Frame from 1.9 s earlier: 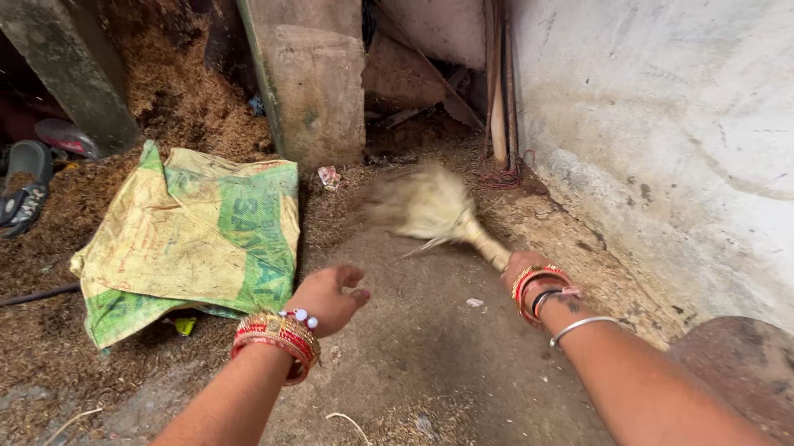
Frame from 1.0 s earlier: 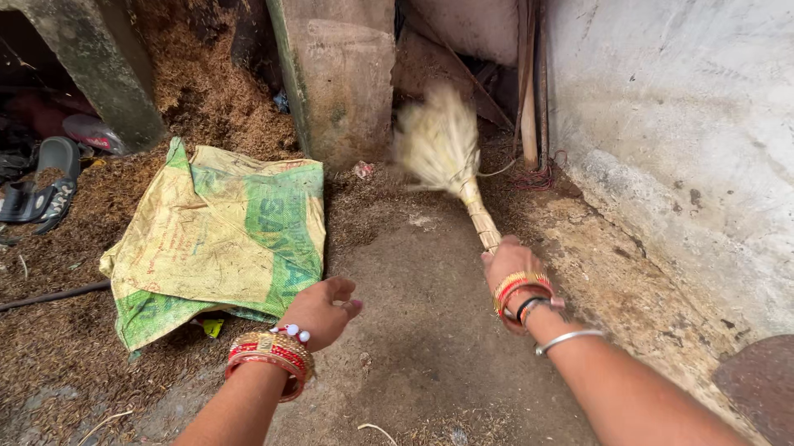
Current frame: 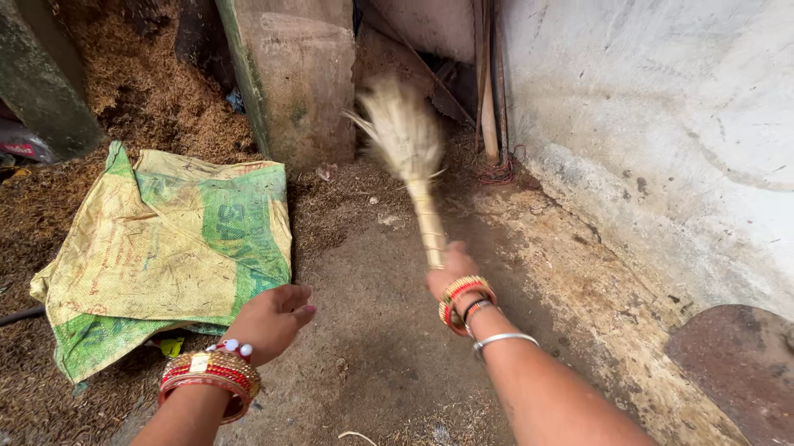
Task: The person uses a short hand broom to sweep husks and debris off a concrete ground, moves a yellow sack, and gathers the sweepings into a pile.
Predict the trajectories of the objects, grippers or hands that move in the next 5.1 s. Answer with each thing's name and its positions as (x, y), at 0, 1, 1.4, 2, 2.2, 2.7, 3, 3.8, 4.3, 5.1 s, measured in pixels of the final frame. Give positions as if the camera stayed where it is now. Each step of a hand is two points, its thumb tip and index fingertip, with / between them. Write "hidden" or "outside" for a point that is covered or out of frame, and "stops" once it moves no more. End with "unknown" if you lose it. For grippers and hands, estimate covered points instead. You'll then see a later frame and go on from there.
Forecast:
straw hand broom: (416, 180) (496, 236) (355, 232) (496, 262) (418, 221) outside outside (3, 300) (4, 301) (97, 222)
yellow and green woven sack: (171, 254) (171, 254) (171, 254) (171, 254) (171, 254) (171, 254) (171, 254) (171, 254) (181, 253) (247, 234)
left hand: (313, 307)/(305, 291) (309, 299)/(304, 283) (298, 297)/(292, 282) (277, 310)/(274, 292) (274, 313)/(266, 293) (123, 246)/(119, 270) (54, 301)/(58, 315) (80, 320)/(56, 336) (67, 348)/(54, 338) (136, 277)/(126, 261)
right hand: (435, 276)/(449, 258) (411, 313)/(431, 295) (339, 307)/(349, 297) (439, 329)/(455, 324) (410, 304)/(426, 288) (153, 378)/(151, 301) (53, 433)/(115, 359) (212, 299)/(245, 277) (239, 294)/(271, 295) (320, 155)/(323, 158)

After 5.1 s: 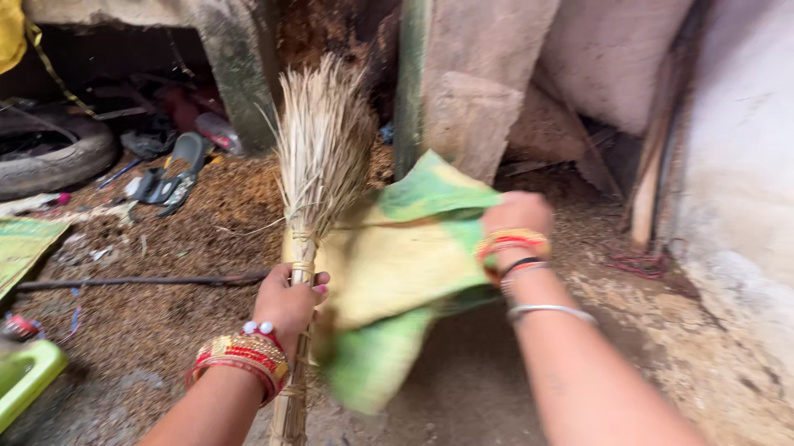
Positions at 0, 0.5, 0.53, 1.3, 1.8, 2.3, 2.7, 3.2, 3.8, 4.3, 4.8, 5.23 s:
straw hand broom: (304, 233) (446, 225) (452, 224) (441, 230) (345, 304) (296, 393) (293, 358) (348, 332) (331, 345) (245, 401) (272, 392) (264, 402)
yellow and green woven sack: (403, 266) (720, 239) (715, 248) (650, 298) stops
left hand: (320, 290)/(314, 271) (456, 282)/(448, 262) (462, 283)/(454, 264) (462, 301)/(445, 267) (259, 337)/(244, 304) outside/(212, 445) outside outside/(219, 433) outside outside outside outside/(151, 435)
right hand: (499, 212)/(500, 215) outside outside (450, 254)/(441, 268) (344, 327)/(366, 345) (304, 410)/(337, 402) (295, 371)/(314, 388) (352, 347)/(377, 363) (335, 359)/(360, 375) (249, 419)/(285, 429) (281, 409)/(315, 395) (275, 422)/(303, 418)

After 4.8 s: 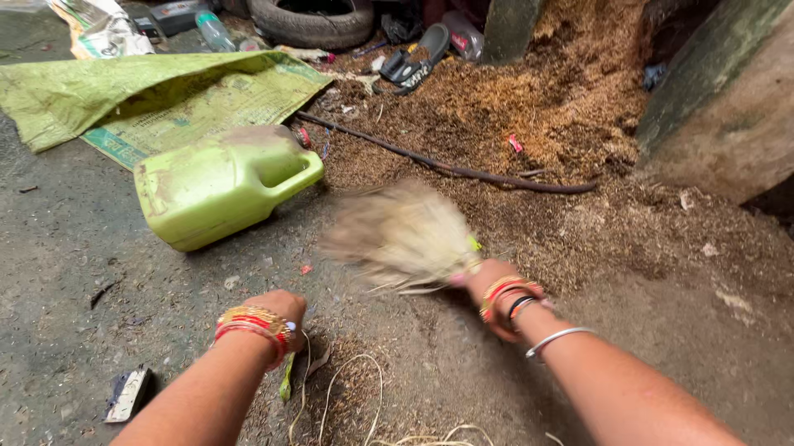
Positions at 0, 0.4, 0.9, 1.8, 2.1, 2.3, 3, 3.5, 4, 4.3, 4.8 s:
straw hand broom: (449, 260) (453, 261) (599, 257) (753, 281) (705, 272) (612, 301) (721, 358) (686, 277) (511, 254) (443, 220) (395, 241)
green plastic jerrycan with red cap: (226, 185) (226, 185) (226, 185) (226, 185) (226, 185) (226, 185) (226, 185) (226, 185) (226, 185) (220, 185) (211, 198)
left hand: (289, 334)/(289, 322) (379, 250)/(381, 236) (479, 282)/(478, 262) (560, 267)/(552, 250) (555, 257)/(546, 242) (560, 260)/(552, 242) (567, 262)/(559, 245) (442, 246)/(440, 225) (336, 226)/(330, 213) (313, 210)/(307, 186) (294, 216)/(279, 194)
right hand: (454, 276)/(481, 282) (460, 279)/(475, 290) (594, 272)/(623, 282) (736, 296)/(763, 320) (688, 288)/(696, 309) (616, 313)/(625, 332) (731, 371)/(747, 405) (667, 291)/(670, 320) (504, 266)/(531, 284) (433, 245)/(442, 251) (380, 265)/(390, 263)

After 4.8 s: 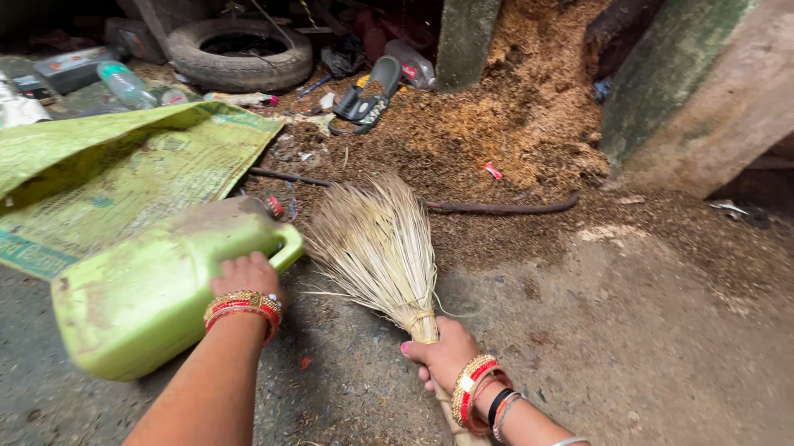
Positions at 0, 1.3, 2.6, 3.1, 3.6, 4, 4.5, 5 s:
straw hand broom: (416, 312) outside (596, 164) outside hidden hidden hidden hidden
green plastic jerrycan with red cap: (167, 287) outside outside stops
left hand: (278, 291)/(256, 265) outside (521, 160)/(504, 127) (527, 4)/outside unknown
right hand: (404, 346)/(412, 339) outside (590, 206)/(614, 193) (735, 85)/(749, 30) unknown

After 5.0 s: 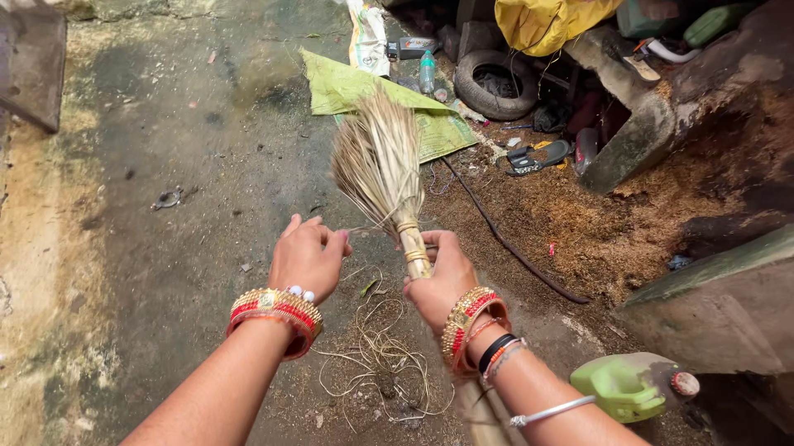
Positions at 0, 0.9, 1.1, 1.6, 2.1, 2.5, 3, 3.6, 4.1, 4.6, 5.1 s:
straw hand broom: (404, 225) (346, 297) (354, 320) outside outside outside outside outside outside outside (406, 432)
tangle of pale string-like fibres: (382, 359) (382, 359) (382, 359) (382, 359) (382, 359) (374, 365) (373, 353) (373, 353) (373, 353) (373, 353) (354, 356)
left hand: (343, 234)/(343, 245) (363, 319)/(355, 320) (369, 337)/(364, 331) (390, 425)/(387, 389) outside outside/(377, 429) outside/(389, 422) outside/(391, 416) outside/(407, 439) outside (354, 430)/(361, 390)
right hand: (411, 284)/(427, 242) (306, 422)/(322, 421) (287, 445)/(297, 442) outside outside outside outside outside outside outside outside

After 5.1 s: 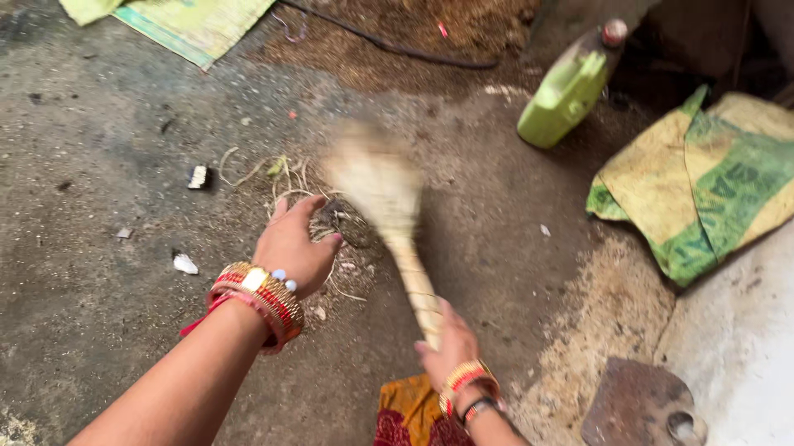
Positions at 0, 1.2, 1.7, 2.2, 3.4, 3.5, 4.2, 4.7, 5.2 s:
straw hand broom: (397, 233) (239, 241) (175, 265) (365, 342) (301, 306) (247, 289) (208, 356) (279, 387) (154, 343)
tangle of pale string-like fibres: (298, 204) (175, 240) (169, 310) (169, 310) (169, 310) (169, 310) (169, 310) (169, 310) (142, 315)
left hand: (337, 237)/(319, 198) (232, 280)/(211, 258) (213, 279)/(185, 273) (349, 370)/(337, 351) (294, 334)/(284, 329) (249, 322)/(234, 319) (200, 388)/(187, 381) (254, 410)/(244, 401) (162, 381)/(144, 380)
right hand: (419, 343)/(440, 293) (281, 294)/(279, 270) (234, 359)/(234, 318) (433, 289)/(424, 281) (385, 305)/(379, 299) (389, 304)/(387, 295) (340, 297)/(340, 288) (337, 291)/(337, 283) (336, 303)/(336, 295)

